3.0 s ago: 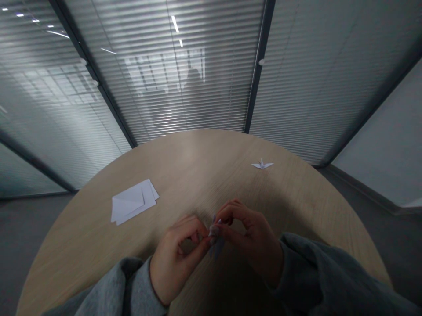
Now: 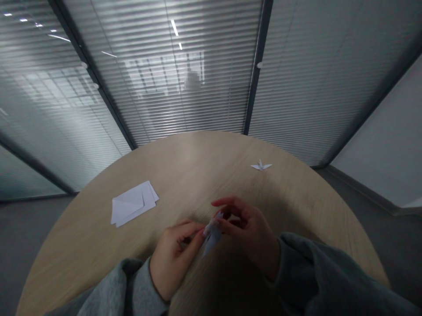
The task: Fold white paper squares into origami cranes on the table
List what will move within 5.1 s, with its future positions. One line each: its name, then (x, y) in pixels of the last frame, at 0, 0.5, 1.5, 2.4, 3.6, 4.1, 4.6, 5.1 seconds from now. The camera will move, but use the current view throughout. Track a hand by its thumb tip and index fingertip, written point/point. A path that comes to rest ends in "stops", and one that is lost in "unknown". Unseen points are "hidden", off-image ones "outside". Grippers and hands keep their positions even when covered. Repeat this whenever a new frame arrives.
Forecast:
partly folded white origami paper: (212, 234) (212, 231) (213, 232) (208, 229) (207, 231) (210, 227) (212, 225) (211, 219)
left hand: (206, 230)/(215, 239) (214, 234)/(216, 250) (212, 237)/(210, 260) (213, 229)/(213, 255) (212, 231)/(216, 258) (208, 226)/(215, 257) (206, 226)/(210, 253) (202, 221)/(205, 243)
right hand: (212, 220)/(212, 207) (213, 218)/(220, 225) (208, 225)/(214, 233) (210, 222)/(214, 225) (212, 223)/(216, 230) (217, 211)/(218, 227) (214, 214)/(213, 218) (215, 210)/(212, 214)

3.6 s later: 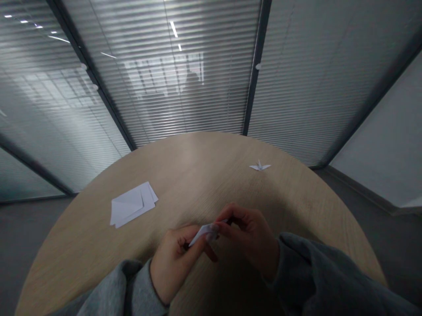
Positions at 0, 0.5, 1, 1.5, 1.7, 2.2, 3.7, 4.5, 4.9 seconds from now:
partly folded white origami paper: (206, 232) (210, 228) (212, 226) (211, 220) (209, 219) (210, 228) stops
left hand: (212, 232)/(216, 259) (208, 227)/(215, 258) (206, 227)/(210, 254) (202, 222)/(205, 244) (200, 220)/(201, 240) (201, 232)/(207, 232) (201, 233)/(205, 238) (199, 231)/(204, 236) (197, 235)/(200, 236)
right hand: (211, 224)/(216, 231) (217, 212)/(218, 228) (214, 215)/(213, 219) (215, 211)/(212, 214) (217, 215)/(216, 209) (216, 224)/(215, 220) (216, 228)/(216, 234) (216, 228)/(216, 232) (221, 227)/(216, 229)

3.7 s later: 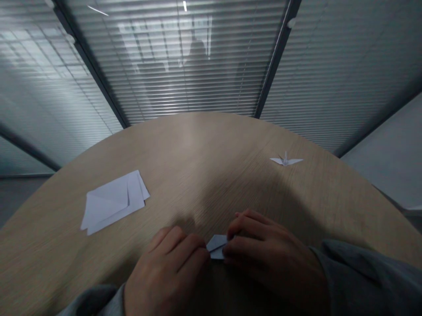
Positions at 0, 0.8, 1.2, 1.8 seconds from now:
left hand: (206, 260)/(210, 263) (202, 252)/(209, 258) (198, 254)/(202, 255) (197, 249)/(199, 256)
right hand: (227, 250)/(226, 259) (226, 248)/(226, 255) (232, 245)/(225, 249) (229, 241)/(228, 245)

